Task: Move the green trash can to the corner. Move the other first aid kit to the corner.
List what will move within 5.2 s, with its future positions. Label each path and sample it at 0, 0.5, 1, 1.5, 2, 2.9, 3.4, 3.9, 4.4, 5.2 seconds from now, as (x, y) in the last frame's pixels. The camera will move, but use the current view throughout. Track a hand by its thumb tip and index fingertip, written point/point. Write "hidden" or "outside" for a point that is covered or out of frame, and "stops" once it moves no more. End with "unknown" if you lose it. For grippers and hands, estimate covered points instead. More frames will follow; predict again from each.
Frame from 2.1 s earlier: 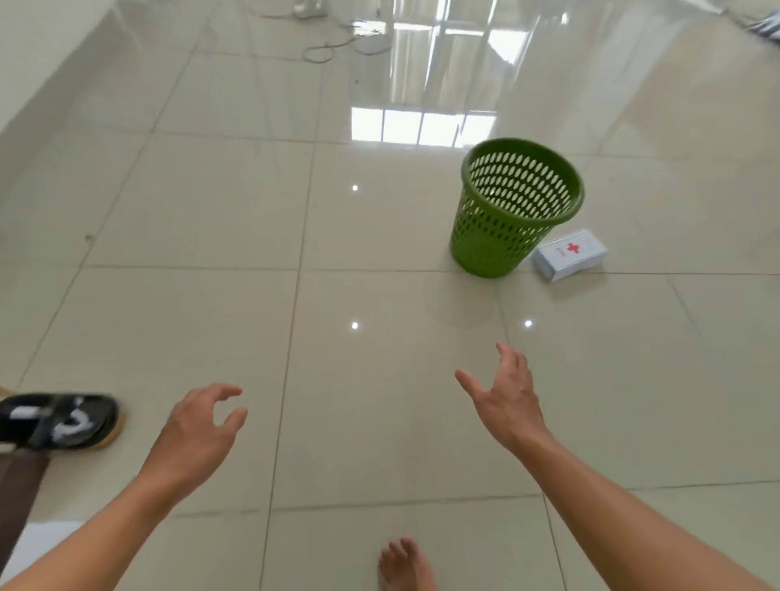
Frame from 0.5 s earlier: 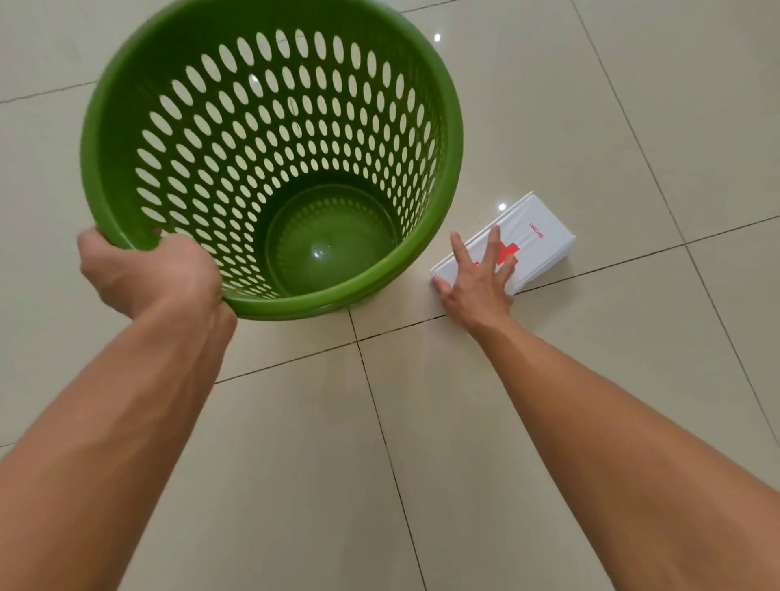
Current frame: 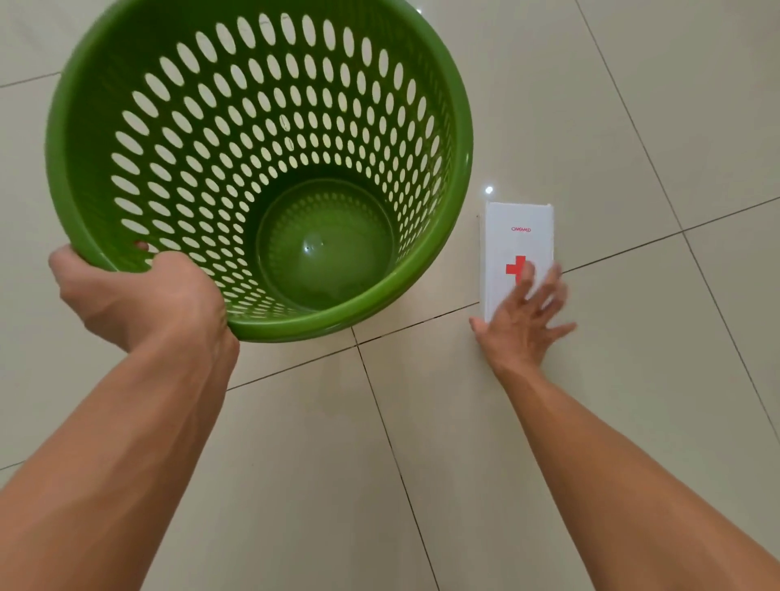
green perforated trash can: hidden (263, 161) outside outside outside outside outside stops
white first aid kit box: (518, 268) (517, 268) (356, 346) outside outside outside outside outside outside outside
right hand: (469, 327)/(523, 271) (501, 345)/(564, 291) (376, 439)/(449, 351) outside outside outside outside outside outside outside

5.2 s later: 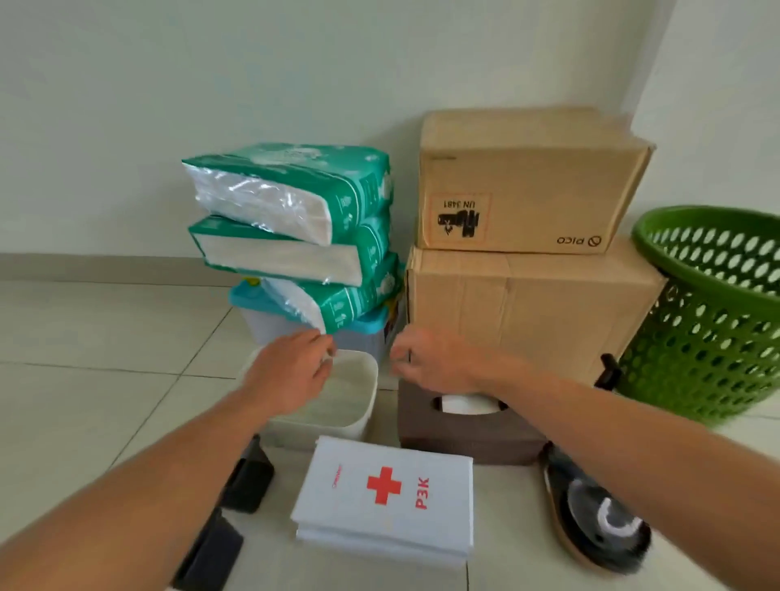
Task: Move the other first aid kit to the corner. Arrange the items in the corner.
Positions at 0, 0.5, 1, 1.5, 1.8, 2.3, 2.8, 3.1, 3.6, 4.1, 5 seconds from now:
small PICO cardboard box: (524, 183) (524, 183) (522, 185) (497, 182) (499, 183) (511, 179) (526, 179) (517, 178) (507, 181) stops
left hand: (334, 356)/(334, 352) (337, 360)/(342, 355) (444, 272)/(425, 242) (447, 307)/(429, 252) (442, 279)/(416, 230) (426, 260)/(404, 224) (422, 258)/(412, 222) (417, 261)/(403, 230) (405, 293)/(403, 272) (285, 332)/(287, 312) (340, 328)/(346, 312)
right hand: (392, 363)/(395, 365) (491, 275)/(486, 268) (632, 183)/(664, 179) (584, 199)/(592, 186) (557, 227)/(601, 191) (560, 250)/(597, 223) (565, 242)/(593, 229) (559, 246)/(590, 229) (533, 281)/(522, 255) (370, 360)/(360, 339) (383, 349)/(390, 325)

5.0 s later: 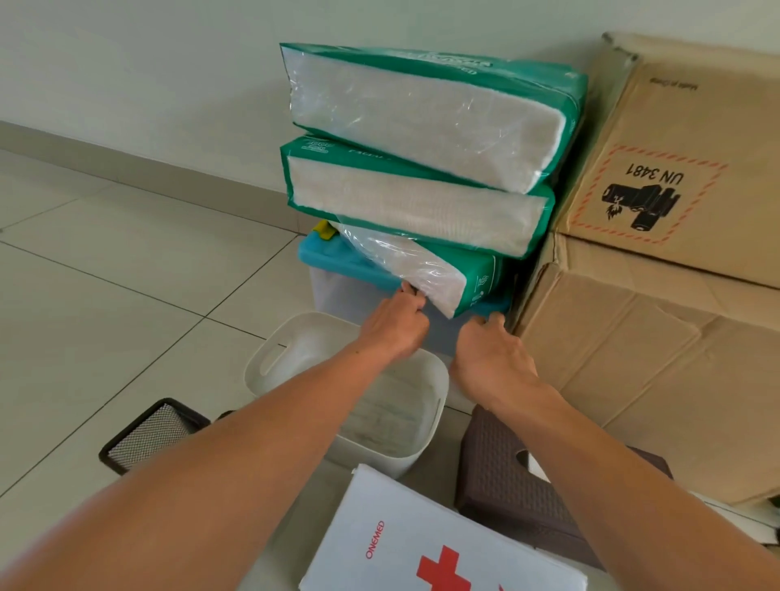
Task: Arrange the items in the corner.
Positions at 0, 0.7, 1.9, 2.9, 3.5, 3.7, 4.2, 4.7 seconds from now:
green soft tissue pack: (414, 201) (415, 197) (417, 205) (424, 197) (426, 196) (423, 194) (415, 186) (416, 184)
green soft tissue pack: (427, 268) (420, 263) (408, 267) (420, 254) (419, 253) (418, 253) (407, 241) (409, 239)
clear storage box with blue lid: (378, 299) (394, 303) (374, 306) (396, 304) stops
left hand: (413, 315)/(423, 295) (380, 290)/(370, 261) (303, 260)/(284, 243) (327, 230)/(310, 207) (282, 213)/(284, 217) (321, 215)/(318, 215) (317, 188)/(299, 170) (335, 200)/(318, 175)
right hand: (469, 360)/(482, 329) (436, 257)/(452, 285) (472, 274)/(462, 281) (474, 256)/(511, 247) (470, 269)/(514, 232) (454, 296)/(470, 252) (458, 286)/(484, 243) (465, 270)/(496, 222)

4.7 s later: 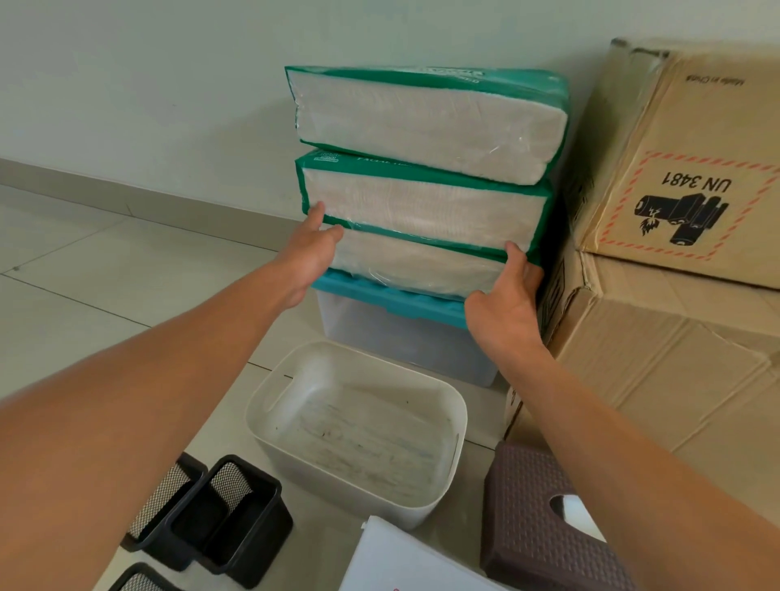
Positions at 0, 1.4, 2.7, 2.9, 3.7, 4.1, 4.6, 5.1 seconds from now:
green soft tissue pack: (429, 124) (450, 111) stops
white plastic tub: (360, 433) (360, 433) (360, 433) (360, 433) (382, 413) (378, 429) stops
black mesh pen holder: (165, 509) (165, 509) (165, 509) (165, 509) (165, 509) (165, 509) (165, 509) (142, 519)
brown tissue box: (561, 522) (561, 522) (561, 522) (561, 522) (609, 536) (618, 552) stops
left hand: (338, 225)/(321, 201) (305, 207)/(299, 184) (341, 526)/(315, 498) (322, 520)/(358, 475) (371, 448)/(377, 467) (285, 428)/(287, 389) (98, 532)/(101, 487) (175, 527)/(139, 441)
right hand: (479, 293)/(511, 241) (521, 212)/(528, 278) outside outside/(629, 517) outside/(627, 525) (611, 523)/(627, 524) outside/(218, 466) (204, 540)/(244, 419)

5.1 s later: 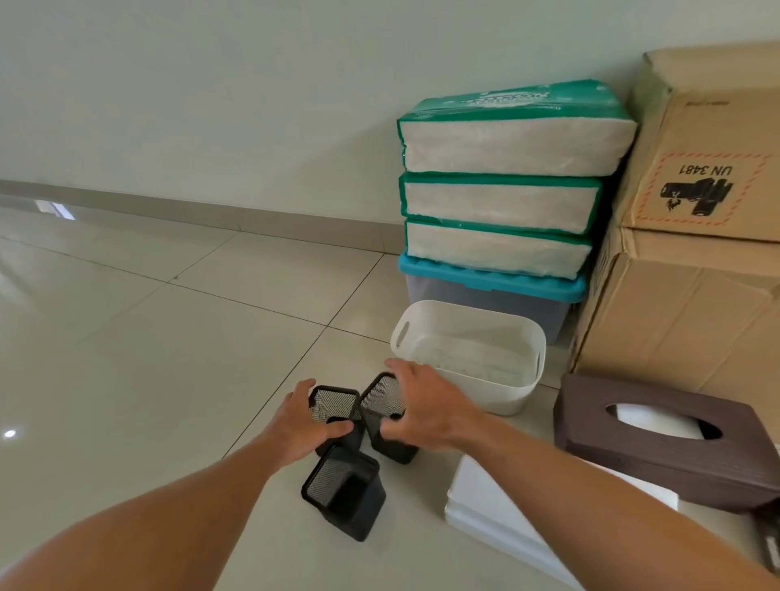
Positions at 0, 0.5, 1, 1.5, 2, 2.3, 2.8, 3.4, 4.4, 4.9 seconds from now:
white plastic tub: (469, 355) (469, 355) (469, 355) (469, 355) (469, 355) (469, 355) (469, 355) (469, 355) (480, 373) (483, 363)
black mesh pen holder: (335, 417) (351, 344) (474, 319) (468, 344) (474, 363) (480, 362) (487, 359) stops
black mesh pen holder: (388, 418) (493, 298) (526, 332) (516, 346) (515, 374) (516, 374) (533, 366) stops
black mesh pen holder: (345, 491) (345, 491) (345, 491) (345, 491) (345, 491) (345, 491) (345, 491) (349, 500) (454, 324) (436, 336)
left hand: (351, 424)/(314, 378) (366, 331)/(308, 297) (486, 339)/(449, 300) (480, 379)/(443, 336) (478, 381)/(458, 366) (489, 361)/(458, 361) (433, 314)/(429, 326) (378, 510)/(367, 410) (404, 337)/(405, 327) (416, 345)/(414, 346)
right hand: (379, 423)/(386, 359) (506, 292)/(532, 257) (535, 297)/(555, 281) (523, 312)/(516, 315) (529, 356)/(518, 347) (535, 360)/(519, 349) (546, 341)/(532, 333) (439, 408)/(423, 408) (444, 330)/(460, 336) (442, 319)/(463, 344)

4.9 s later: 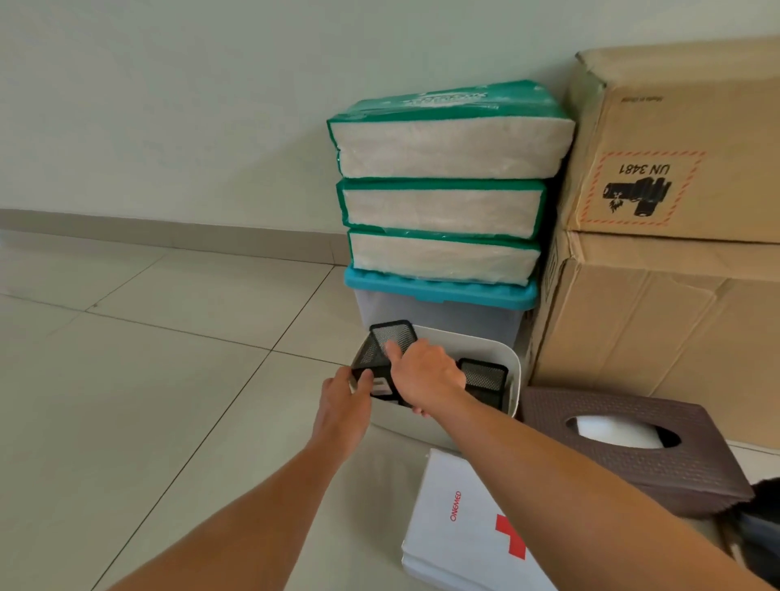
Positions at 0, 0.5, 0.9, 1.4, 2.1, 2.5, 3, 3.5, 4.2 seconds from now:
white plastic tub: (439, 384) (439, 384) (439, 384) (439, 384) (433, 371) (425, 357) (441, 349) stops
black mesh pen holder: (384, 358) (397, 368) (404, 372) (410, 358) (410, 358) (410, 358) (410, 358) (410, 358) hidden
brown tissue box: (631, 448) (631, 448) (631, 448) (631, 448) (587, 434) (574, 433) (571, 422) stops
black and gold dispenser appliance: (756, 530) (756, 530) (756, 530) (756, 530) (756, 530) (756, 530) outside hidden hidden
left hand: (363, 369)/(362, 370) (406, 372)/(402, 372) (445, 399)/(438, 385) (470, 524)/(471, 453) (419, 401)/(439, 408) (411, 388)/(428, 397) (629, 300)/(625, 254) (654, 286)/(648, 256) (647, 86)/(663, 57)
right hand: (391, 339)/(416, 363) (441, 412)/(424, 403) (481, 430)/(484, 424) (575, 530)/(568, 477) (633, 476)/(621, 440) (682, 450)/(656, 411) outside outside outside

